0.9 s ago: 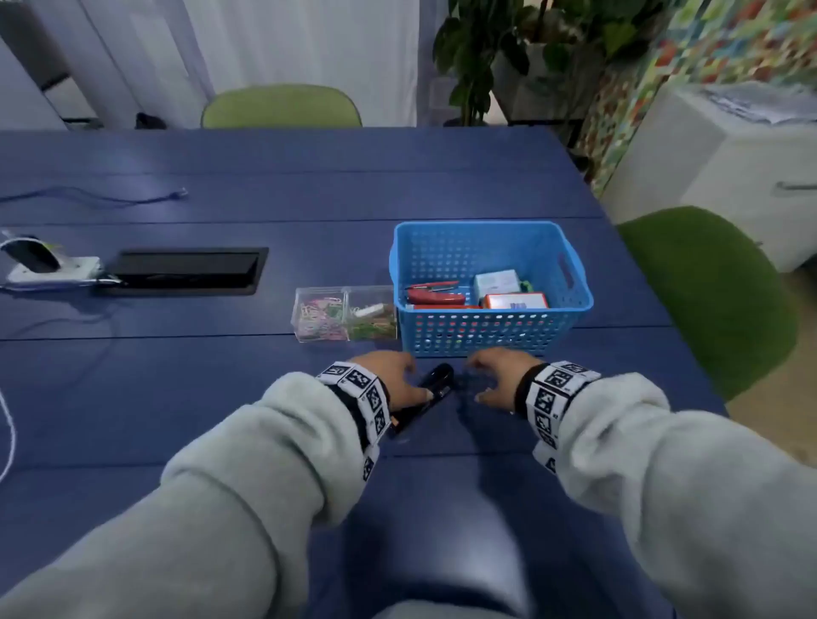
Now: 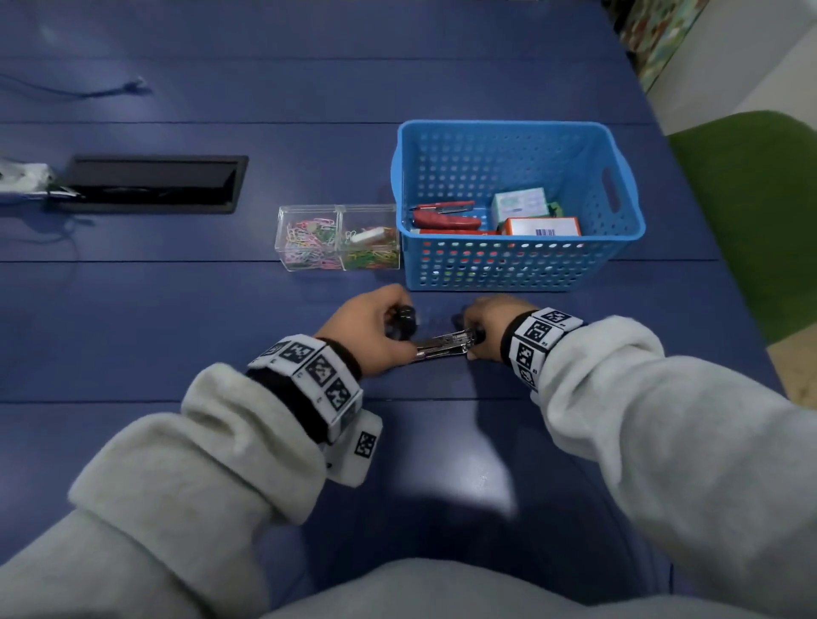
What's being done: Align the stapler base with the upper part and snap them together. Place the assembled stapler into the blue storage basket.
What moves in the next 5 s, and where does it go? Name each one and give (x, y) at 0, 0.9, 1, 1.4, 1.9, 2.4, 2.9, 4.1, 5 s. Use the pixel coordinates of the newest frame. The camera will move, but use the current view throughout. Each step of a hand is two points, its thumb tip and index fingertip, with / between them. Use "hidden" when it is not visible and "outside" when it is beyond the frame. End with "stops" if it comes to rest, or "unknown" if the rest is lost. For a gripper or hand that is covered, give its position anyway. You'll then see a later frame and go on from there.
black stapler: (428, 342) (421, 346) (424, 348) (416, 354) (411, 355) (409, 355) (400, 350) (439, 349) (452, 346)
strip of silver staples: hidden hidden (506, 335) (505, 341) (444, 347) (446, 348) (444, 349) hidden hidden
left hand: (412, 348)/(411, 324) (393, 360)/(421, 325) (390, 358)/(423, 328) (387, 358)/(424, 335) (387, 356)/(425, 335) (387, 357)/(424, 334) (346, 362)/(344, 334) (442, 375)/(440, 313) (443, 371)/(450, 330)
right hand: (466, 357)/(469, 336) (490, 348)/(494, 315) (508, 353)/(519, 321) (512, 353)/(519, 351) (458, 351)/(454, 359) (449, 350)/(442, 346) (462, 360)/(461, 349) (442, 330)/(452, 339) (471, 390)/(467, 347)

